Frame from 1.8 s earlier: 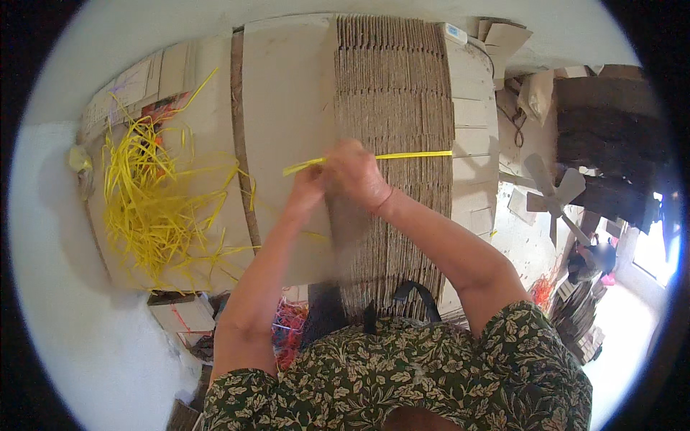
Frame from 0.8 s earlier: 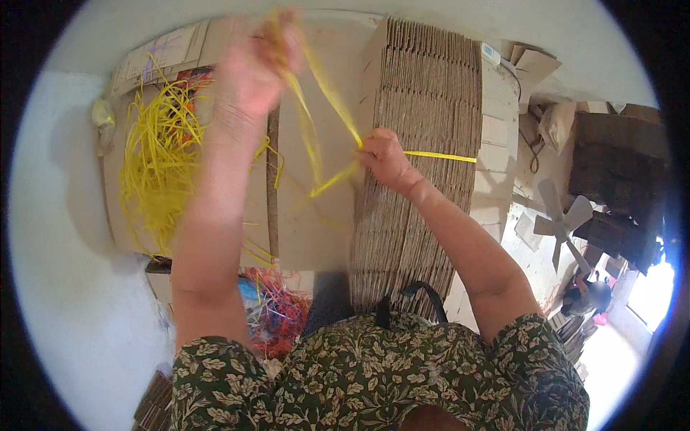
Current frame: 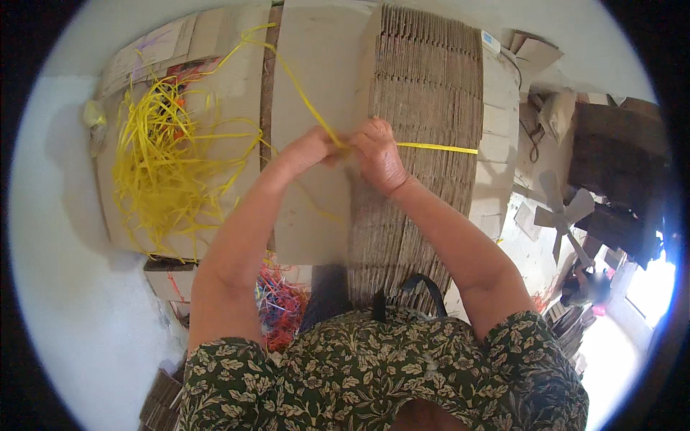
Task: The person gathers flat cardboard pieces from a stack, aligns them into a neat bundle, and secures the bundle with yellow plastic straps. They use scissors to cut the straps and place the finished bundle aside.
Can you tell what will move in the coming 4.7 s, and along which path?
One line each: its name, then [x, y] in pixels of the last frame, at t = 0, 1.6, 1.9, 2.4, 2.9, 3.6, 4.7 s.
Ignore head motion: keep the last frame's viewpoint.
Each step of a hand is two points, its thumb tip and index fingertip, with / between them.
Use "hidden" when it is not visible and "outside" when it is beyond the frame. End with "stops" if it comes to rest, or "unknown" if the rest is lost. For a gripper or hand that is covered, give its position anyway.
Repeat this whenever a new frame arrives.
yellow plastic strap: [401, 144] [428, 147] [431, 147] [444, 148] [423, 144] stops
left hand: [346, 147]/[349, 151] [340, 105]/[348, 117] [343, 106]/[348, 118] [352, 104]/[355, 119] [374, 121]/[372, 138] [367, 121]/[367, 126] [360, 135]/[363, 131]
right hand: [359, 147]/[350, 140] [398, 124]/[397, 130] [395, 125]/[391, 129] [415, 113]/[415, 116] [384, 132]/[379, 129] [372, 143]/[371, 140] [381, 142]/[380, 139]

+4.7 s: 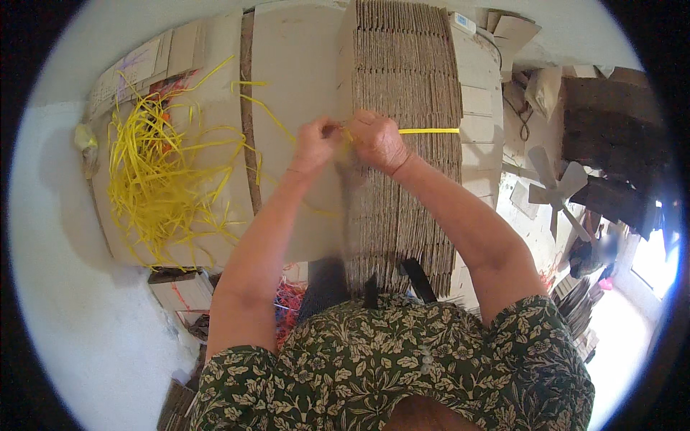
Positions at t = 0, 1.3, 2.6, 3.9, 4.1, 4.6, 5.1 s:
yellow plastic strap: [401, 131] [374, 130] [388, 129] stops
yellow plastic strap: hidden hidden [431, 177] [374, 205] [395, 200] [382, 200] [387, 203]
left hand: [336, 130]/[339, 126] [319, 123]/[316, 118] [411, 263]/[406, 255] [436, 265]/[429, 255] [373, 279]/[367, 275] [312, 214]/[314, 204] [317, 177]/[315, 178]
right hand: [356, 134]/[355, 132] [393, 152]/[393, 147] [432, 178]/[429, 177] [375, 208]/[373, 204] [352, 218]/[350, 212] [338, 220]/[329, 216] [340, 227]/[335, 222]

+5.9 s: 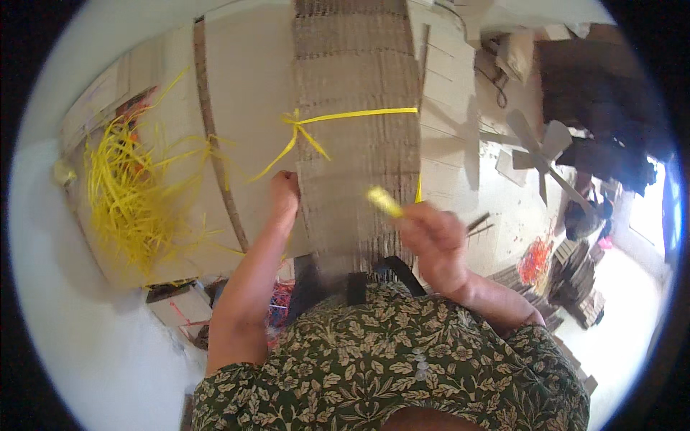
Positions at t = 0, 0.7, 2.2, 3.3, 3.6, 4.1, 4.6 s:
yellow plastic strap: [397, 209] [328, 186] [346, 189] [347, 193] [375, 186] [349, 196] [345, 200]
left hand: [295, 175]/[296, 180] [288, 183]/[289, 189] [289, 185]/[293, 185] [290, 161]/[296, 164] [300, 169]/[300, 179] [300, 183]/[307, 195] [290, 194]/[294, 200]
right hand: [397, 223]/[395, 215] [295, 194]/[289, 190] [317, 192]/[312, 185] [303, 182]/[305, 195] [341, 154]/[342, 168] [315, 191]/[309, 187] [313, 193]/[311, 192]

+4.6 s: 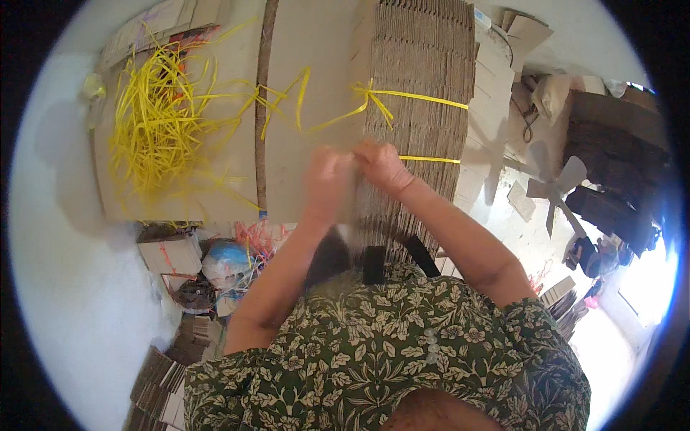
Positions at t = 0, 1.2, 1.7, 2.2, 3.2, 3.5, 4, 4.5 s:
bundle of flat cardboard pieces: [415, 124] [415, 124] [415, 124] [407, 125] [446, 123] stops
yellow plastic strap: [405, 157] [410, 160] [412, 160] [418, 143] stops
tangled pile of yellow straps: [158, 124] [158, 124] [158, 124] [158, 124] [158, 124] [162, 124] [178, 136] [186, 141]
left hand: [341, 149]/[340, 158] [351, 158]/[356, 151] [346, 151]/[346, 154] [370, 141]/[354, 135] [177, 86]/[145, 77] [169, 84]/[142, 75] [220, 128]/[216, 119] [172, 81]/[171, 75]
right hand: [358, 158]/[356, 157] [362, 158]/[361, 154] [367, 165]/[372, 168] [453, 140]/[459, 137] [454, 123]/[469, 101] [460, 122]/[476, 104] stops

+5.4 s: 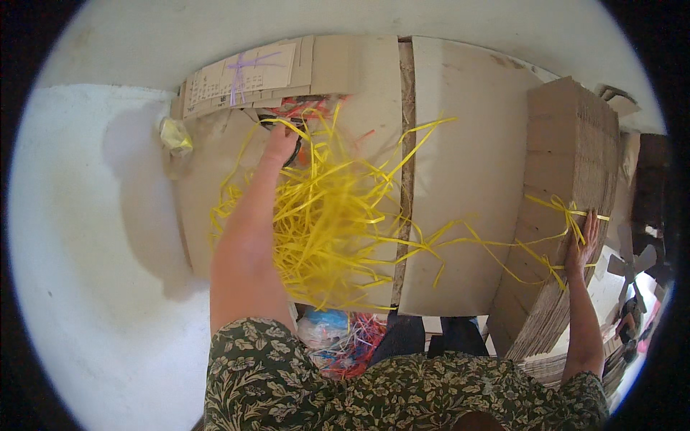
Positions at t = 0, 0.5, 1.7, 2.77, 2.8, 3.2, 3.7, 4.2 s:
yellow plastic strap: [558, 267] [558, 267] [558, 267] [552, 251] [553, 251] [560, 254] stops
black-handled scissors: [289, 140] [276, 137] [561, 314] [560, 312] [554, 317] [537, 271] [495, 284] [478, 260]
left hand: [295, 130]/[292, 127] [246, 126]/[246, 129] [537, 347]/[550, 329] [512, 274]/[509, 268] [511, 282]/[508, 277] [519, 265]/[511, 268] unknown
right hand: [576, 228]/[591, 211] [570, 225]/[586, 209] [547, 327]/[549, 305] [566, 309]/[546, 308] [561, 321]/[540, 320] [536, 257]/[522, 268] [487, 281]/[482, 284] [468, 268]/[478, 255]

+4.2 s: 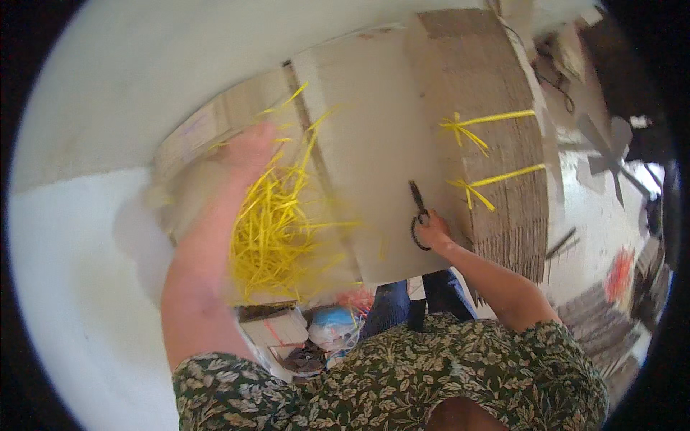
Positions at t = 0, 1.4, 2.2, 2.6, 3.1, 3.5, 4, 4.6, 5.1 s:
bundle of flat cardboard pieces: [491, 145] [473, 147] [592, 116] [644, 168] hidden hidden hidden hidden [657, 263]
yellow plastic strap: [487, 119] [487, 116] [584, 216] [621, 261] [648, 269] [653, 262] hidden hidden hidden
yellow plastic strap: [498, 178] [480, 172] [536, 285] [589, 316] [626, 306] [637, 293] [652, 296] hidden [651, 280]
left hand: [265, 141]/[266, 134] [441, 143]/[428, 140] [465, 180]/[421, 151] [598, 225]/[552, 171] [639, 224]/[616, 178] [651, 224]/[633, 178] unknown
right hand: [415, 226]/[424, 212] [514, 144]/[510, 137] [590, 287]/[597, 237] [616, 310]/[620, 270] [641, 312]/[644, 283] [647, 300]/[647, 275] unknown

